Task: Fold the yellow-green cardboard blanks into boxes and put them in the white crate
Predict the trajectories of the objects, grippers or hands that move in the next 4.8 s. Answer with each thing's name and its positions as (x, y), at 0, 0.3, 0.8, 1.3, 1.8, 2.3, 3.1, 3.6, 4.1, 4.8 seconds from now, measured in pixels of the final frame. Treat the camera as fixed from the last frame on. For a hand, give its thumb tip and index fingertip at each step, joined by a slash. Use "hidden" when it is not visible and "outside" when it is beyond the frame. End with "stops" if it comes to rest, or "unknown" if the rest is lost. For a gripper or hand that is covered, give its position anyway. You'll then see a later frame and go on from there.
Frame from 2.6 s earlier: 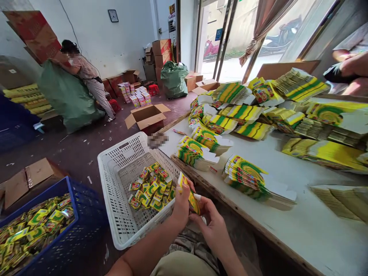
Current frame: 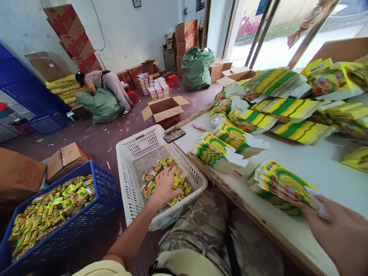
yellow-green cardboard box blank: hidden (288, 179) (286, 181) (227, 202) (216, 199) (212, 199) (228, 200) (235, 214) (238, 220) (223, 216)
left hand: (184, 194)/(178, 171) (197, 205)/(193, 187) (214, 228)/(214, 206) (224, 201)/(236, 195) (209, 188)/(220, 194) (207, 190)/(215, 196) (218, 189)/(219, 193) (230, 235)/(229, 204) (220, 235)/(231, 211) (213, 229)/(218, 208)

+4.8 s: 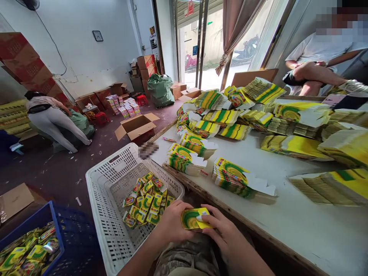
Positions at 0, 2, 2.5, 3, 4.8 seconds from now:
yellow-green cardboard box blank: (237, 173) (233, 171) (237, 166) (188, 195) (196, 211)
right hand: (204, 227)/(196, 222) (238, 178)/(244, 175) (240, 172)/(249, 174) (193, 217)/(196, 201) (201, 220)/(195, 203)

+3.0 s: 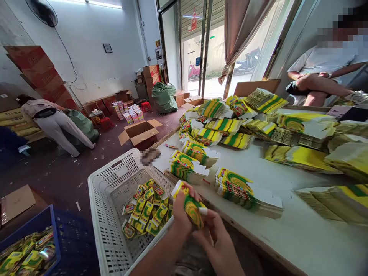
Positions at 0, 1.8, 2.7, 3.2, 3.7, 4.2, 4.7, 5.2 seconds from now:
yellow-green cardboard box blank: (190, 204) (198, 222) (186, 213) hidden hidden hidden hidden hidden
yellow-green cardboard box blank: (241, 182) (241, 182) (241, 182) (236, 183) (197, 205) (199, 211) (200, 217) (208, 231)
left hand: (182, 188)/(189, 189) (207, 249)/(205, 214) (181, 226)/(179, 204) (187, 227)/(183, 208) (198, 209)/(205, 199) (189, 208)/(195, 203) (205, 244)/(200, 205) (207, 253)/(206, 221)
right hand: (194, 227)/(198, 211) (203, 231)/(197, 213) (213, 215)/(219, 198) (246, 194)/(246, 188) (209, 216)/(214, 214) (200, 226)/(203, 220) (208, 227)/(201, 224) (206, 227)/(203, 207)

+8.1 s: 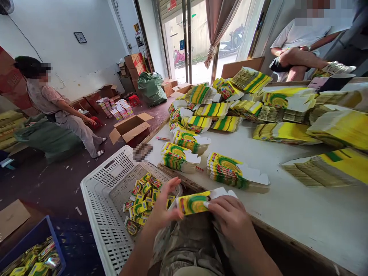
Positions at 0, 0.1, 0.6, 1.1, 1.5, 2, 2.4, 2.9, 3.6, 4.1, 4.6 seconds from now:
yellow-green cardboard box blank: (197, 202) (195, 208) (203, 222) (200, 208) (195, 214) (163, 191) hidden hidden hidden hidden hidden
yellow-green cardboard box blank: (231, 165) (231, 165) (231, 165) (231, 165) (231, 165) (233, 167) (224, 167) (185, 200) (202, 217) (196, 218) (196, 215)
left hand: (186, 212)/(181, 182) (201, 231)/(190, 190) (205, 239)/(202, 210) (195, 223)/(193, 201) (196, 231)/(193, 205) (165, 203)/(158, 185) (195, 222)/(190, 196) (181, 197)/(183, 192) (204, 235)/(198, 204) (198, 228)/(194, 199) (194, 229)/(194, 206)

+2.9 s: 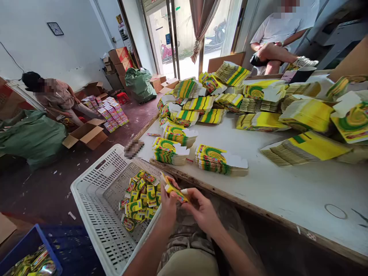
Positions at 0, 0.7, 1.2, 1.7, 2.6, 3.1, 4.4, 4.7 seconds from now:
yellow-green cardboard box blank: (175, 190) (191, 203) (186, 205) (186, 202) hidden hidden hidden hidden
yellow-green cardboard box blank: (216, 155) (216, 155) (216, 155) (216, 155) (198, 168) (179, 190) (189, 199) (189, 202)
left hand: (172, 187)/(174, 184) (195, 220)/(188, 193) (189, 215)/(185, 189) (185, 216)/(185, 195) (198, 209)/(188, 179) (179, 193)/(177, 184) (187, 211)/(185, 191) (191, 218)/(188, 193)
right hand: (182, 204)/(182, 198) (195, 198)/(202, 179) (190, 206)/(181, 191) (194, 212)/(187, 207) (207, 177)/(211, 172) (188, 202)/(188, 198) (196, 204)/(188, 188) (196, 209)/(190, 204)

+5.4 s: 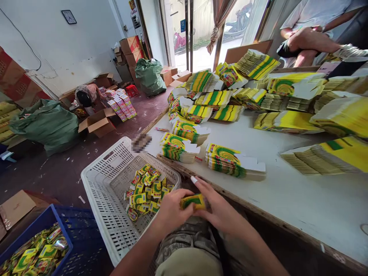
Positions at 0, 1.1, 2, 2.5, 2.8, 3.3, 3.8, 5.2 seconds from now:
yellow-green cardboard box blank: (193, 202) (137, 220) stops
yellow-green cardboard box blank: (229, 156) (198, 180) (202, 192) (205, 205) (197, 201) (193, 199) (192, 200) hidden
yellow-green cardboard box blank: hidden (229, 156) (229, 156) (229, 156) (229, 156) (229, 156) (229, 156) (186, 191)
left hand: (189, 203)/(192, 193) (204, 200)/(204, 181) (187, 200)/(185, 175) (208, 222)/(203, 189) (200, 218)/(197, 187) (197, 211)/(194, 190) (196, 212)/(194, 191) unknown
right hand: (200, 200)/(194, 179) (215, 186)/(213, 175) (215, 197)/(207, 196) unknown

